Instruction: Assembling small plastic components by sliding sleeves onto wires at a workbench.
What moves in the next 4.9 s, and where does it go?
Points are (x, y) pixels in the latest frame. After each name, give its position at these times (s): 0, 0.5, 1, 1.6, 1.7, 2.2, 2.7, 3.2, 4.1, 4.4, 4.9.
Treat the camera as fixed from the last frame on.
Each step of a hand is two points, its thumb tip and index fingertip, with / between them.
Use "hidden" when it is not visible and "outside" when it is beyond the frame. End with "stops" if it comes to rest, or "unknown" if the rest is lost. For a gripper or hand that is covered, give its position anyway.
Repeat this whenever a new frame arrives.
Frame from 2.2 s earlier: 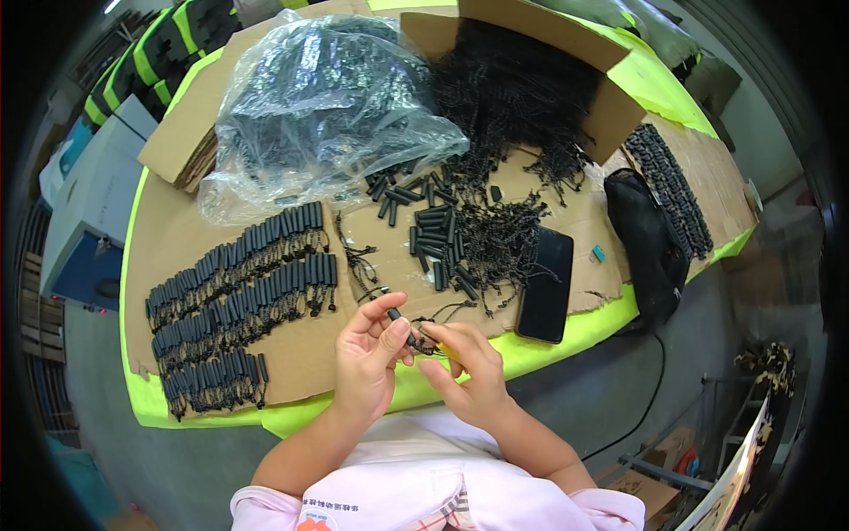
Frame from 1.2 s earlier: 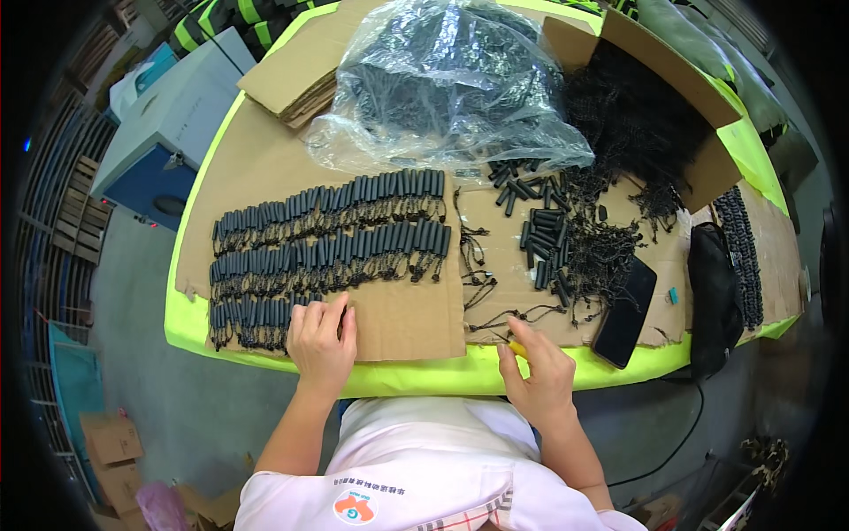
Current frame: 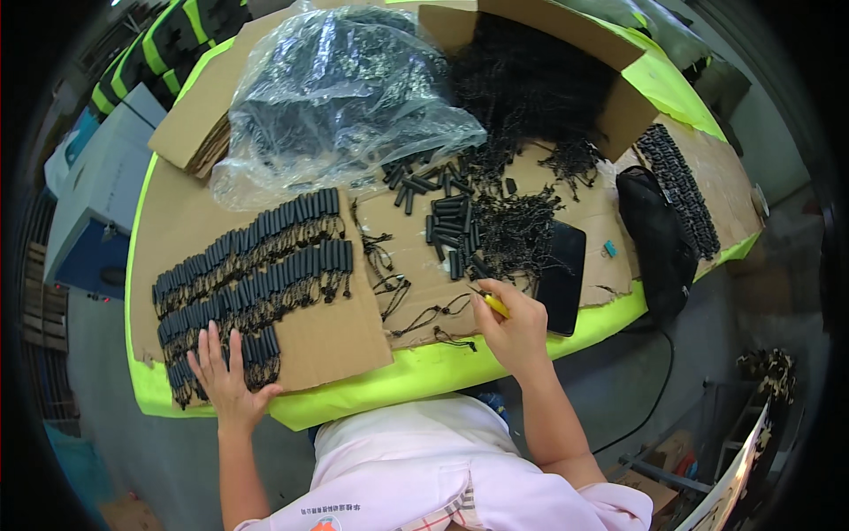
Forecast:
yellow-handled awl: (495, 304) (472, 252) (516, 297) (481, 351) (481, 344) (481, 332) (481, 323) (482, 314) (532, 305) (513, 326) (471, 364)
black plastic sleeve: hidden hidden (456, 249) (454, 301) (457, 305) (438, 294) (430, 305) (303, 323) (293, 334) stops
black cord loop: hidden hidden (484, 287) (461, 323) (463, 327) (450, 328) (438, 324) hidden hidden hidden hidden
black cord loop: hidden hidden hidden hidden hidden hidden hidden hidden (507, 297) (484, 318) (458, 327)
left hand: (283, 386)/(233, 332) (435, 263)/(424, 245) (454, 262)/(455, 233) (451, 308)/(447, 271) (454, 314)/(449, 273) (431, 293)/(429, 269) (431, 308)/(408, 289) (308, 332)/(297, 318) (441, 277)/(442, 256) (442, 298)/(444, 280) (435, 308)/(429, 287)
right hand: (474, 300)/(483, 284) (468, 251)/(480, 249) (484, 293)/(482, 286) (467, 338)/(473, 322) (461, 339)/(469, 322) (465, 333)/(468, 302) (444, 333)/(448, 295) (469, 311)/(479, 301) (523, 289)/(529, 286) (496, 320)/(482, 300) (463, 336)/(468, 328)

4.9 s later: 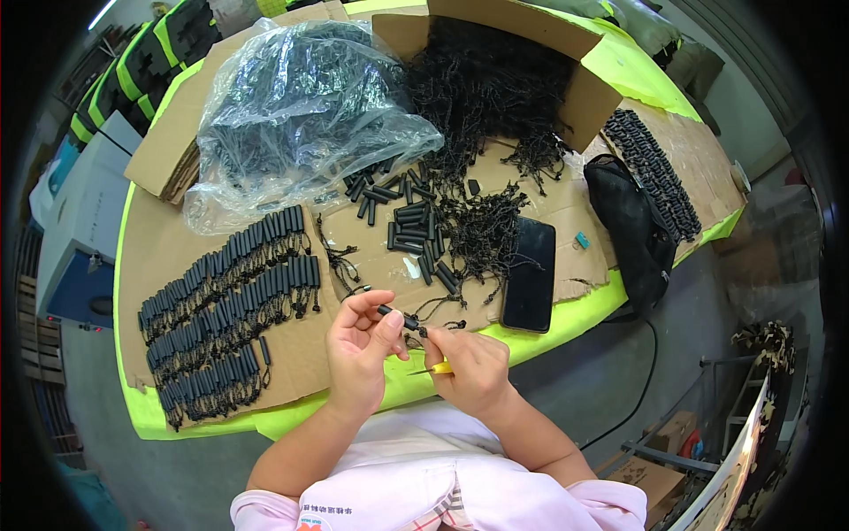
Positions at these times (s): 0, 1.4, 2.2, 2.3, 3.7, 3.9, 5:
yellow-handled awl: (439, 368) (445, 334) (498, 300) (502, 298) (460, 366) (467, 352) hidden
black plastic sleeve: (397, 317) (304, 333) hidden hidden (261, 355) stops
black plastic sleeve: hidden hidden hidden hidden (413, 319) (418, 320) (391, 305)
black cord loop: (422, 332) (316, 372) hidden hidden hidden hidden hidden
black cord loop: hidden hidden (478, 286) (481, 286) (434, 330) (434, 336) (414, 325)
left hand: (396, 315)/(390, 295) (312, 338)/(300, 324) (394, 237)/(390, 217) (392, 237)/(389, 217) (415, 326)/(408, 300) (422, 329)/(413, 286) (393, 306)/(378, 289)
right hand: (430, 340)/(432, 332) (437, 332)/(437, 313) (482, 300)/(484, 293) (484, 298)/(485, 289) (440, 334)/(451, 328) (435, 343)/(443, 331) (438, 345)/(428, 314)

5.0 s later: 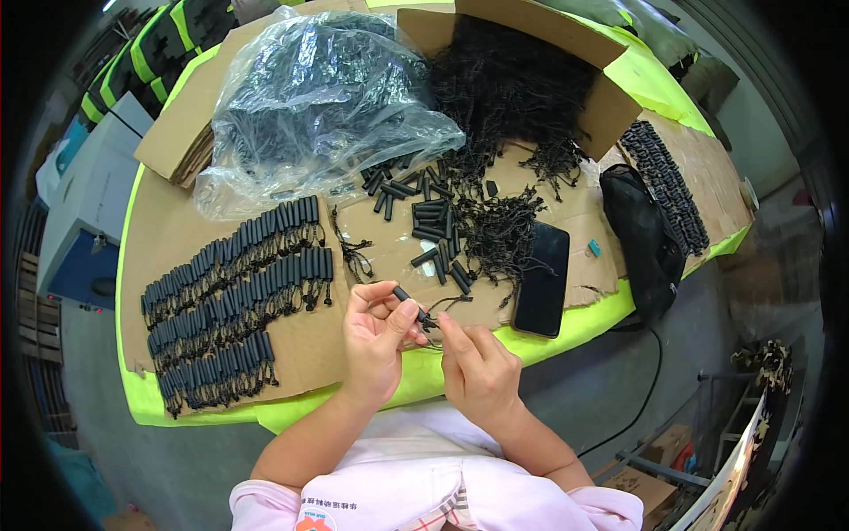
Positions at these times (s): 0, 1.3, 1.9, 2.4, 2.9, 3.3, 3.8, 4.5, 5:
yellow-handled awl: hidden (510, 250) (471, 364) (469, 358) (436, 349) (410, 342) (509, 275) (497, 279) (510, 323)
black plastic sleeve: (409, 303) (275, 352) (275, 352) (275, 352) (275, 352) (275, 352) hidden hidden hidden
black plastic sleeve: hidden (427, 253) (435, 310) (430, 318) (407, 306) (357, 309) (274, 345) stops
black plastic sleeve: hidden hidden hidden hidden hidden hidden hidden (447, 257) (441, 293)
black cord loop: hidden (498, 235) (454, 330) (439, 341) (426, 333) (385, 337) hidden hidden hidden
left hand: (408, 304)/(393, 285) (420, 264)/(419, 249) (433, 307)/(431, 283) (434, 325)/(427, 292) (409, 304)/(393, 286) (366, 317)/(346, 300) (288, 328)/(280, 317) (438, 270)/(433, 250) (434, 288)/(439, 271)
right hand: (450, 344)/(443, 314) (501, 245)/(506, 231) (450, 336)/(461, 326) (434, 354)/(440, 334) (445, 339)/(440, 313) (415, 342)/(414, 310) (502, 278)/(510, 263) (493, 276)/(501, 273) (484, 326)/(463, 303)

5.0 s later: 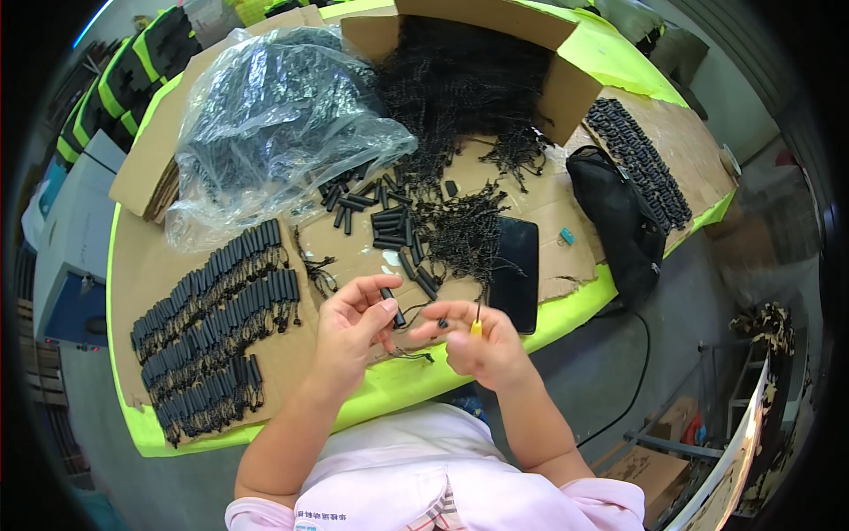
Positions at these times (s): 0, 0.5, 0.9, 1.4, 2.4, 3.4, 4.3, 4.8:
yellow-handled awl: (476, 327) (442, 363) (437, 355) (439, 316) (442, 249) (477, 323) (446, 357) (458, 324)
black plastic sleeve: (393, 307) (384, 331) (385, 329) (362, 319) (249, 364) (259, 368) stops
black plastic sleeve: hidden hidden hidden hidden hidden (403, 273) (397, 333) (378, 324)
black cord loop: (442, 324) (404, 352) (403, 351) (389, 346) hidden hidden hidden hidden
black cord loop: hidden hidden hidden hidden hidden (439, 304) (412, 346) (401, 344)
left hand: (394, 299)/(398, 281) (384, 326)/(388, 303) (393, 332)/(390, 301) (365, 316)/(359, 295) (257, 371)/(249, 361) (407, 287)/(404, 266) (404, 336)/(398, 303) (384, 324)/(368, 308)
right hand: (449, 332)/(427, 310) (407, 363)/(403, 356) (400, 353)/(397, 354) (412, 353)/(400, 325) (433, 250)/(443, 239) (442, 313)/(443, 286) (410, 361)/(418, 316) (425, 355)/(411, 325)

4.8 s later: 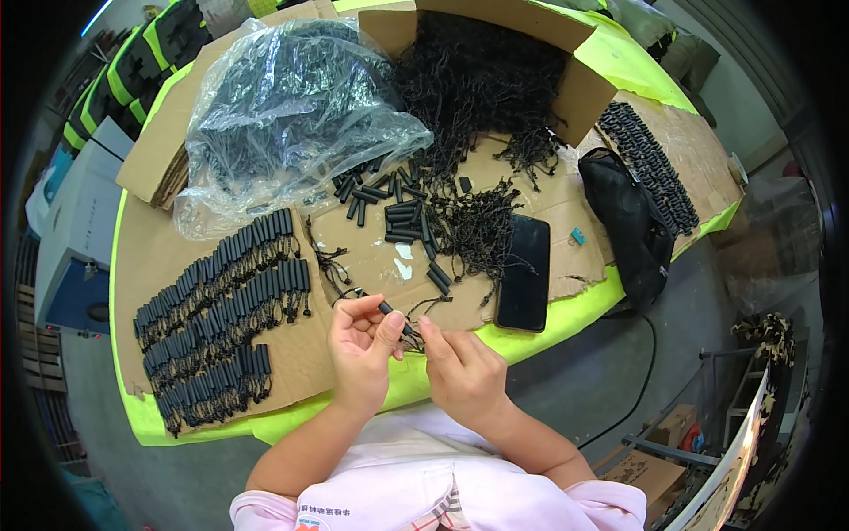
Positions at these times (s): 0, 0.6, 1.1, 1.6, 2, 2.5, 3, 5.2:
yellow-handled awl: (469, 319) (482, 285) (506, 271) (492, 318) (487, 325) (467, 345) (459, 349) (521, 297)
black plastic sleeve: (393, 316) (262, 357) (272, 355) (272, 355) (272, 355) (272, 355) (272, 355) hidden
black plastic sleeve: hidden hidden (440, 279) (436, 291) (432, 302) (421, 321) (421, 321) (275, 355)
black cord loop: hidden hidden (490, 271) (492, 293) (458, 322) (433, 344) (431, 340) hidden
left hand: (397, 317)/(381, 300) (274, 355)/(268, 343) (424, 289)/(432, 277) (427, 286)/(432, 276) (433, 312)/(434, 283) (416, 322)/(412, 293) (419, 323)/(414, 297) (445, 284)/(441, 267)
right hand: (436, 350)/(424, 318) (472, 285)/(479, 277) (491, 266)/(497, 263) (497, 324)/(490, 309) (461, 328)/(464, 322) (439, 348)/(444, 346) (426, 345)/(439, 333) (508, 279)/(501, 271)

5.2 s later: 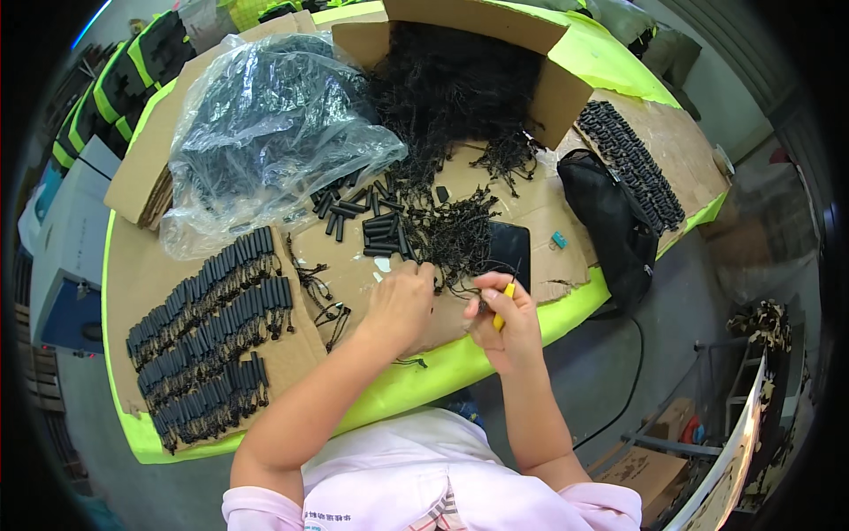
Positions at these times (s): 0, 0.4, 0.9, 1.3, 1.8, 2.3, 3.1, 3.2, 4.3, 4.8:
yellow-handled awl: (504, 304) (455, 375) (431, 389) (449, 362) (439, 352) (429, 343) (498, 279) (501, 273) (447, 388) (443, 389)
black smartphone: (508, 264) (508, 264) (508, 264) (508, 264) (508, 264) (508, 264) (534, 250) (536, 247) (543, 241) (543, 241)
black plastic sleeve: hidden (409, 323) (388, 344) (399, 342) (381, 330) (298, 349) (274, 364) stops
black cord loop: (466, 289) (425, 344) (415, 353) (415, 356) (402, 351) hidden hidden hidden hidden hidden
left hand: (429, 293)/(424, 277) (409, 317)/(409, 296) (395, 346)/(381, 324) (407, 349)/(397, 313) (380, 327)/(369, 310) (308, 353)/(295, 336) (386, 279)/(384, 264) (387, 276)/(387, 261) (381, 333)/(389, 311) (394, 342)/(395, 315)
right hand: (490, 287)/(483, 279) (427, 352)/(431, 336) (424, 358)/(425, 350) (411, 367)/(412, 356) (422, 362)/(415, 335) (420, 340)/(427, 322) (498, 278)/(501, 272) (502, 274)/(505, 267) (423, 353)/(434, 348) (420, 358)/(426, 353)

